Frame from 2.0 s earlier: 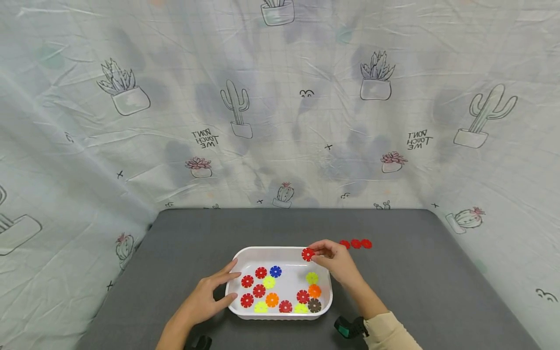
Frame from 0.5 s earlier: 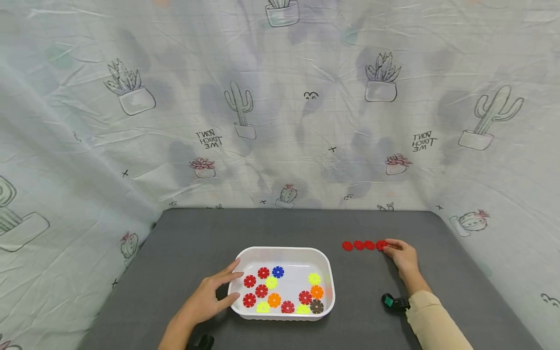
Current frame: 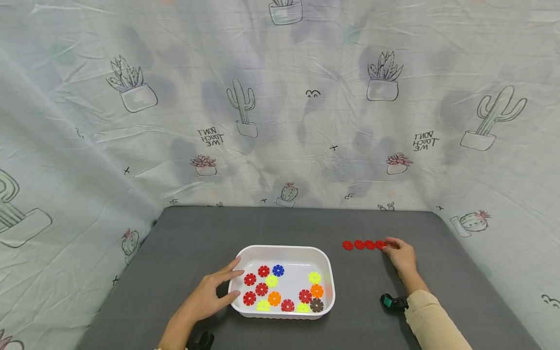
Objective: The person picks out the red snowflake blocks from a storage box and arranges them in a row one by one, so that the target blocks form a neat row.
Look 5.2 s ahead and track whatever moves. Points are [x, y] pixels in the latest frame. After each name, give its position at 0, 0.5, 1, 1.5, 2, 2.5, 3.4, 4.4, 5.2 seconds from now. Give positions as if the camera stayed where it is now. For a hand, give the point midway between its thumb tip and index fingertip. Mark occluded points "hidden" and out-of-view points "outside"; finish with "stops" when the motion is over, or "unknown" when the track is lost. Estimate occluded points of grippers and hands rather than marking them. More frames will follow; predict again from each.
red snowflake block: [305, 296] [305, 296] [305, 296] [305, 296] [305, 296] [305, 296] [303, 293] [299, 288] [310, 258]
right hand: [385, 246] [369, 237] [333, 248] [302, 262] [296, 280] [302, 296] [300, 297] [294, 295] [307, 261]

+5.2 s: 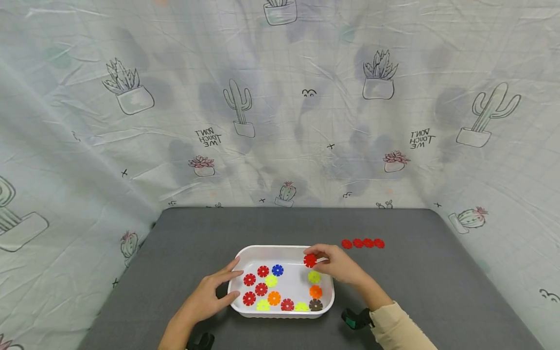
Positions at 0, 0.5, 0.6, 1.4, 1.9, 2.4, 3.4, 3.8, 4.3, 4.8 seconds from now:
red snowflake block: [310, 260] [361, 240] [371, 240] [392, 241] stops
right hand: [306, 263] [359, 241] [369, 240] [391, 242] [391, 243] [375, 236] [288, 265] [278, 281] [280, 301] [280, 305]

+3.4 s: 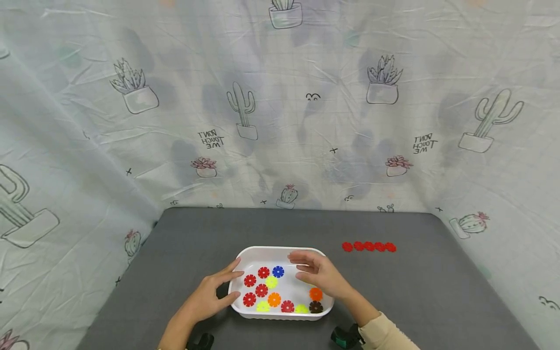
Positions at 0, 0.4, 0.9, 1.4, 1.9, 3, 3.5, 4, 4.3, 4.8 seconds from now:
red snowflake block: [288, 306] [288, 306] [288, 306] [288, 306] [288, 306] [285, 302] [283, 296] [286, 280] [296, 270] [344, 243]
right hand: [289, 267] [279, 284] [281, 303] [281, 308] [282, 309] [281, 309] [277, 300] [280, 282] [291, 270] [342, 244]

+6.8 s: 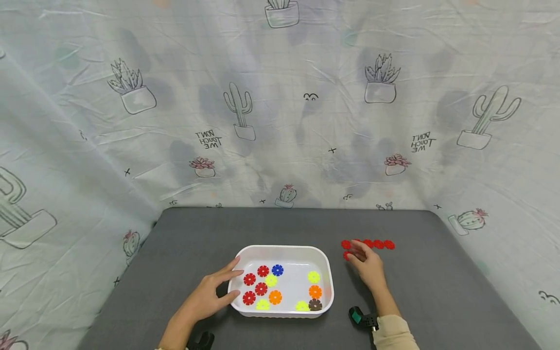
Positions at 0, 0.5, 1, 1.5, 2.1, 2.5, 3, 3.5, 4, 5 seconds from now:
red snowflake block: [261, 289] [261, 289] [261, 289] [261, 289] [261, 289] [261, 289] [260, 291] [260, 290] [259, 287] [263, 274]
right hand: [348, 250] [330, 246] [298, 258] [261, 268] [252, 286] [254, 292] [254, 297] [254, 296] [252, 293] [259, 276]

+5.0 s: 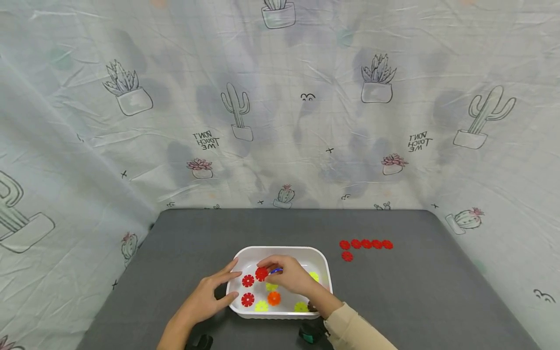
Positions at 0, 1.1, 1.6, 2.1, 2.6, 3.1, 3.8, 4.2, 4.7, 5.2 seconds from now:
red snowflake block: [262, 274] [340, 245] [355, 249] [358, 254] stops
right hand: [258, 276] [340, 247] [356, 251] [359, 254] [360, 255] [361, 254] [353, 251] [336, 249] [294, 258] [249, 276]

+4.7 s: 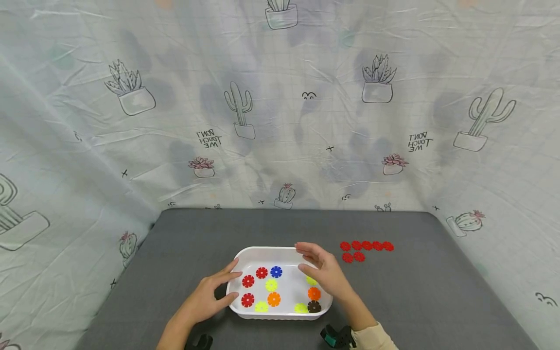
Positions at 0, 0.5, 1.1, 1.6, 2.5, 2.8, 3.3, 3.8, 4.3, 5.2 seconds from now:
red snowflake block: [248, 300] [248, 300] [248, 300] [248, 300] [248, 299] [248, 297] [250, 292] [263, 284] [307, 257] [368, 247]
right hand: [294, 258] [249, 275] [241, 297] [240, 304] [242, 305] [242, 304] [245, 299] [259, 287] [304, 259] [367, 248]

